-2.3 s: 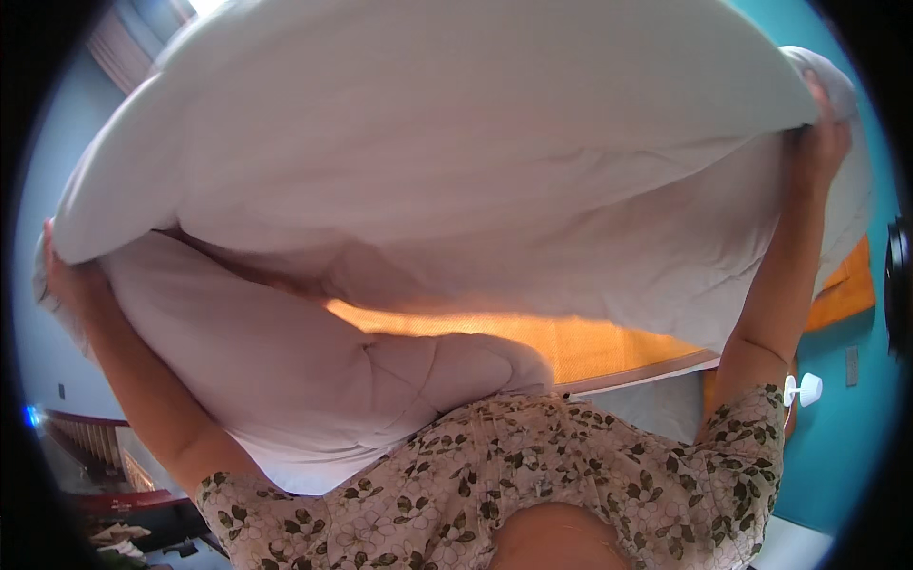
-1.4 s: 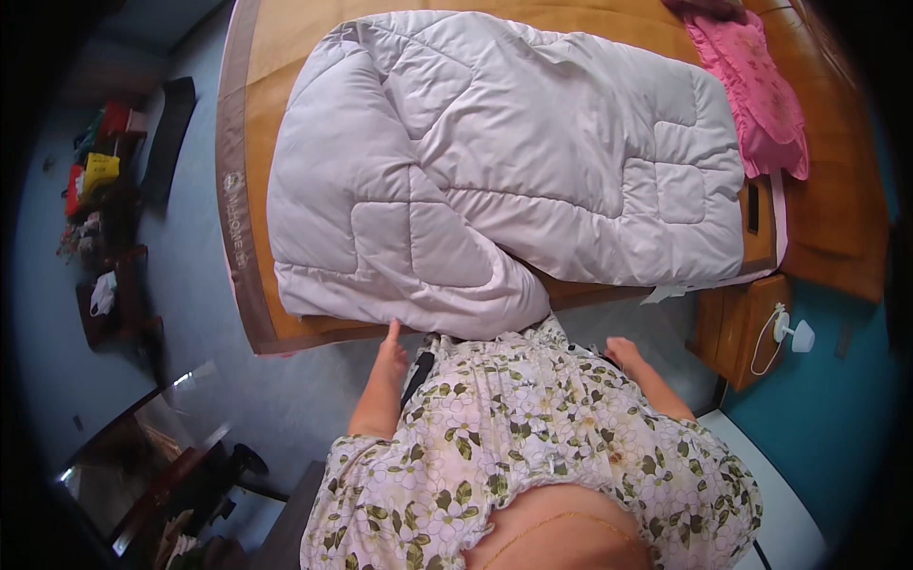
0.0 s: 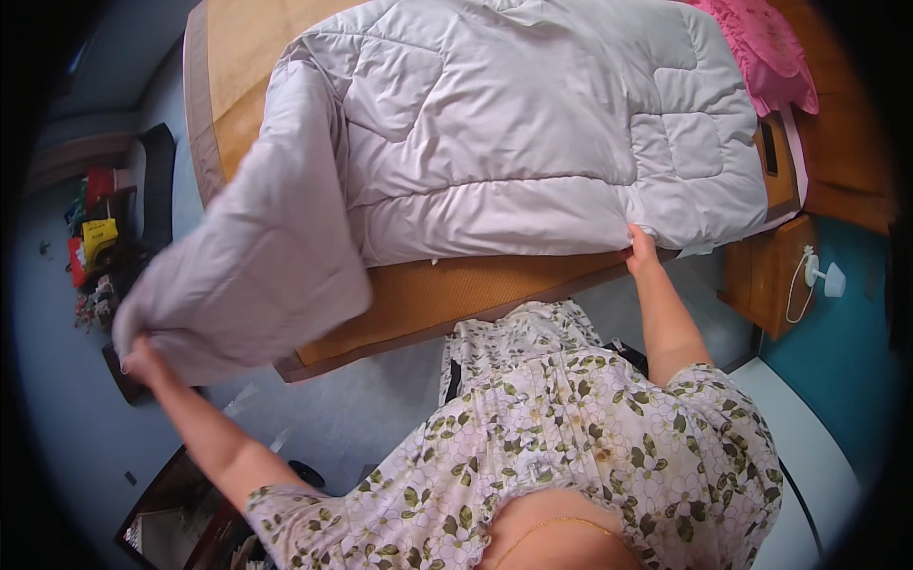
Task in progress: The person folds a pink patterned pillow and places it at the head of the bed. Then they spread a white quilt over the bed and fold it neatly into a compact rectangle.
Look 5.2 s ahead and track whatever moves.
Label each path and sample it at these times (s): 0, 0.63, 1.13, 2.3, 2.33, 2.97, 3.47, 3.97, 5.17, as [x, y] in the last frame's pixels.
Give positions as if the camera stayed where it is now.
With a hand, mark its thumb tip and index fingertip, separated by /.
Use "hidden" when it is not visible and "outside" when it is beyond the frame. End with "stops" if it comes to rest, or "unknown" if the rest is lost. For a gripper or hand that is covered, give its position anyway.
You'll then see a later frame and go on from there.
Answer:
white quilt: [478, 142] [501, 139] [528, 128] [478, 123] [492, 120] [481, 125] [487, 127] [446, 47] [443, 85]
left hand: [149, 326]/[140, 338] [366, 249]/[381, 259] [316, 238]/[325, 235] [345, 248]/[362, 241] [353, 246]/[367, 240] [328, 258]/[345, 253] [343, 323]/[342, 332] [152, 6]/[140, 9] [464, 204]/[447, 180]
right hand: [627, 223]/[623, 222] [653, 228]/[646, 231] [681, 187]/[672, 189] [705, 176]/[718, 190] [723, 172]/[738, 188] [744, 198]/[731, 190] [698, 272]/[703, 271] unknown

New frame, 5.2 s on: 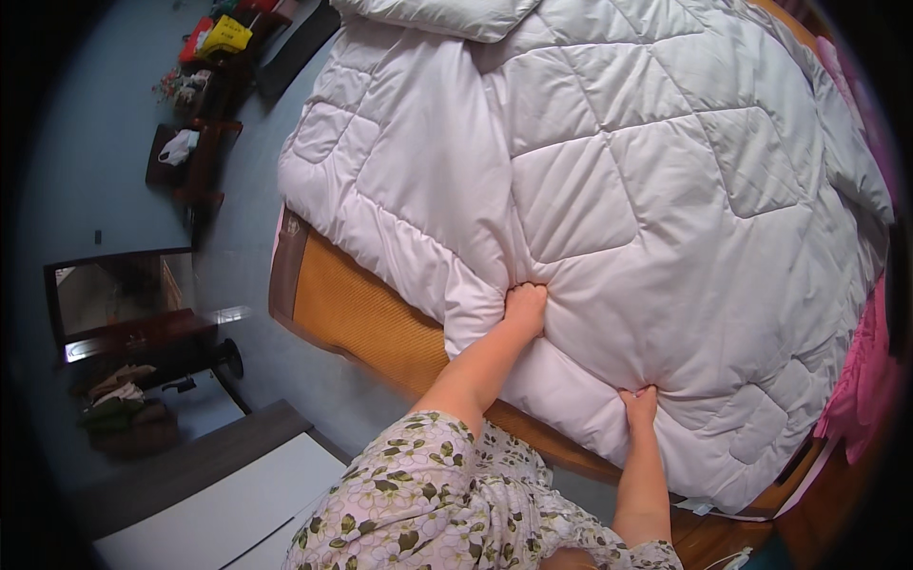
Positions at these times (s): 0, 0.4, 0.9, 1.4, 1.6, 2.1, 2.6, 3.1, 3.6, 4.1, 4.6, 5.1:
white quilt: [599, 199] [581, 201] [532, 166] [522, 173] [542, 186] [604, 229] [636, 229] [580, 194] [583, 169] [602, 164] [609, 185] [623, 226]
left hand: [537, 332]/[539, 299] [549, 324]/[550, 295] [322, 225]/[316, 236] [254, 222]/[262, 227] [270, 285]/[270, 299] [504, 324]/[504, 294] [528, 333]/[526, 299] [532, 335]/[531, 302] [372, 108]/[393, 118] [383, 122]/[386, 123] [474, 241]/[472, 230] [530, 344]/[535, 316]
right hand: [622, 392]/[641, 392] [565, 368]/[582, 366] [561, 360]/[590, 350] [563, 358]/[594, 351] [557, 357]/[589, 342] [548, 365]/[574, 351] [581, 393]/[590, 386] [584, 287]/[611, 275] [587, 296]/[617, 282] [582, 296]/[611, 281] [582, 292]/[614, 279] [573, 273]/[599, 260]

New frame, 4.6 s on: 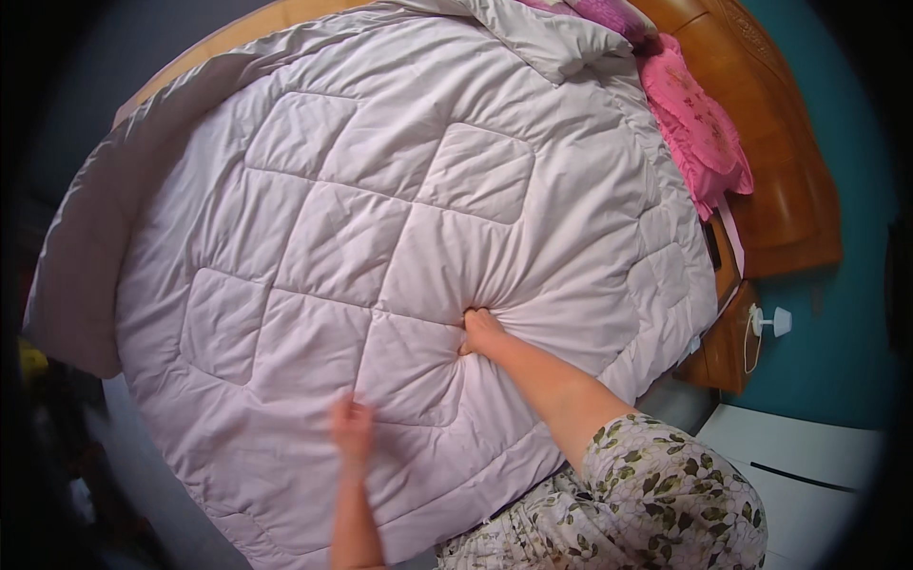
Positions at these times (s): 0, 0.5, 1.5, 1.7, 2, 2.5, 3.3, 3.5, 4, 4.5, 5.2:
white quilt: [399, 264] [438, 281] [486, 255] [494, 245] [507, 251] [540, 241] [492, 234] [492, 223] [479, 216] [506, 203] [492, 275]
left hand: [364, 407]/[354, 402] [470, 417]/[452, 400] [463, 421]/[435, 398] [465, 419]/[437, 400] [502, 366]/[492, 367] [553, 297]/[529, 277] [541, 288]/[535, 283] [543, 290]/[537, 284] [542, 294]/[538, 289] [543, 294]/[540, 288] [542, 270]/[530, 257]
right hand: [461, 353]/[469, 319] [442, 349]/[447, 320] [600, 330]/[613, 312] [597, 330]/[610, 313] [595, 333]/[606, 317] [600, 337]/[608, 325] [606, 345]/[608, 333] [629, 341]/[622, 341] [559, 81]/[554, 82] [558, 82]/[557, 86] [680, 268]/[666, 266]

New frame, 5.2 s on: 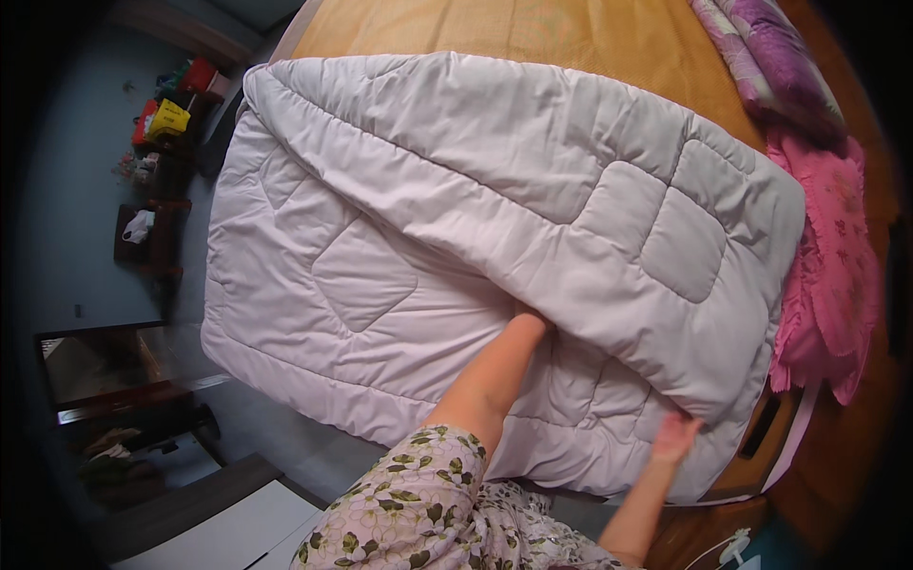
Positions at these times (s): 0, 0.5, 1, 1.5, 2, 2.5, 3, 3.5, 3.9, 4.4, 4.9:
white quilt: [499, 264] [464, 255] [496, 282] [534, 250] [544, 273] [527, 286] [500, 283] [481, 267] [496, 294] [477, 303] [494, 307]
left hand: [555, 298]/[554, 279] [350, 200]/[383, 181] [329, 354]/[341, 343] [186, 174]/[199, 150] [367, 219]/[371, 216] [362, 262]/[357, 250] [288, 411]/[298, 424] [234, 385]/[253, 381] [170, 420]/[183, 417] [185, 427]/[188, 429] [244, 275]/[260, 282]
right hand: [700, 421]/[690, 405] [701, 382]/[691, 361] [749, 391]/[739, 373] unknown

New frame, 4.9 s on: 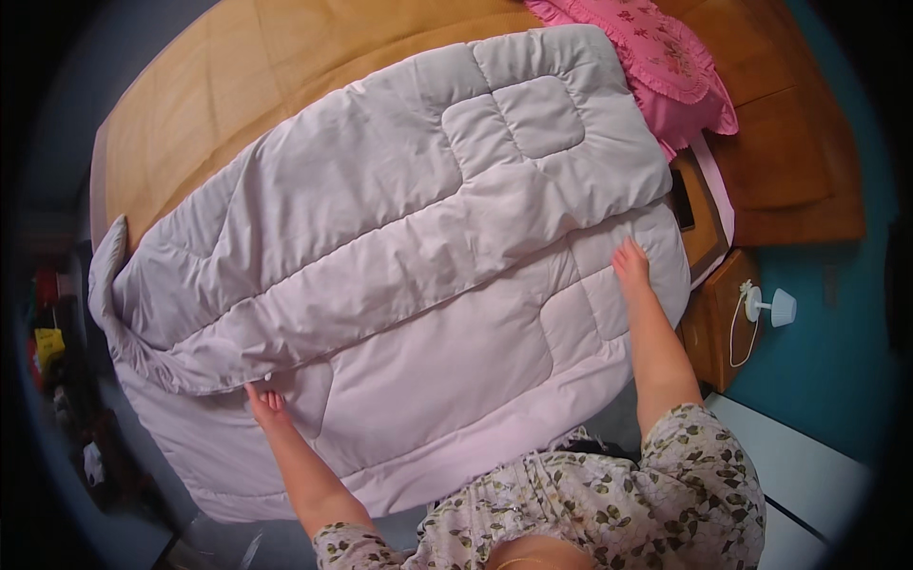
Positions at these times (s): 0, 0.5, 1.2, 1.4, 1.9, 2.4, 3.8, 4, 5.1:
white quilt: [421, 285] [423, 252] [420, 265] [433, 258] [409, 292] [395, 292] [409, 209] [407, 205] [421, 212]
left hand: [245, 383]/[256, 382] [136, 318]/[136, 309] [221, 335]/[218, 340] [190, 317]/[185, 326] [261, 476]/[259, 492] [345, 504]/[358, 490] [398, 335]/[390, 293] [383, 321]/[386, 286] [321, 231]/[289, 193]
right hand: [628, 235]/[625, 237] [672, 43]/[670, 47] [620, 131]/[617, 132] [631, 136]/[631, 140] [686, 246]/[702, 245] [654, 343]/[634, 343] [659, 206]/[660, 209] [643, 171]/[636, 181] [569, 324]/[581, 318]

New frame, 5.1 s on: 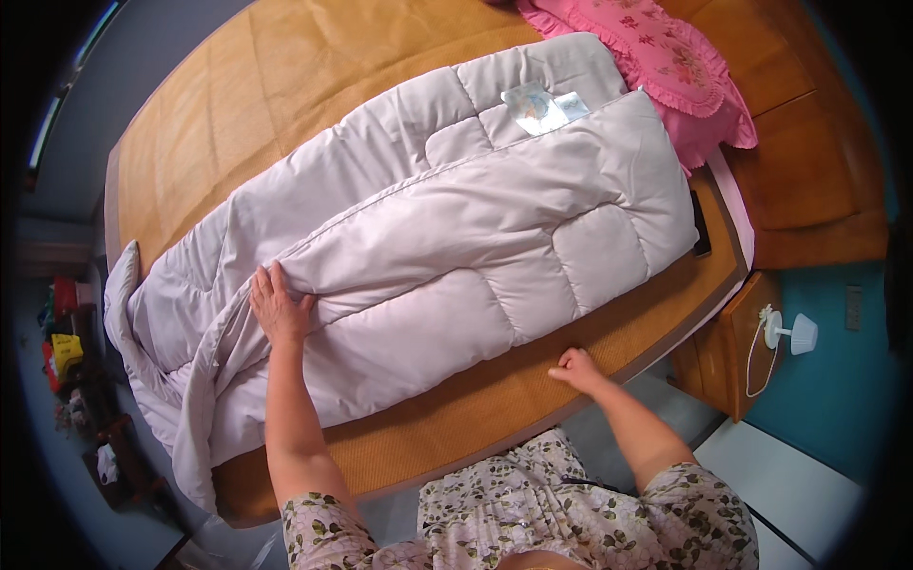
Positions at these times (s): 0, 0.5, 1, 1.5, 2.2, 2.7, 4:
white quilt: [414, 256] [410, 261] [384, 294] [385, 310] [416, 300] [393, 313] [414, 308]
left hand: [307, 295]/[274, 263] [339, 293]/[323, 264] [448, 487]/[466, 474] [479, 473]/[479, 455] [261, 371]/[273, 358] [161, 311]/[166, 303] [263, 313]/[258, 315]
right hand: [551, 372]/[564, 365] [538, 368]/[557, 350] [551, 372]/[557, 349] [474, 365]/[467, 358] [619, 294]/[616, 300] [592, 87]/[589, 86] [608, 176]/[612, 169]

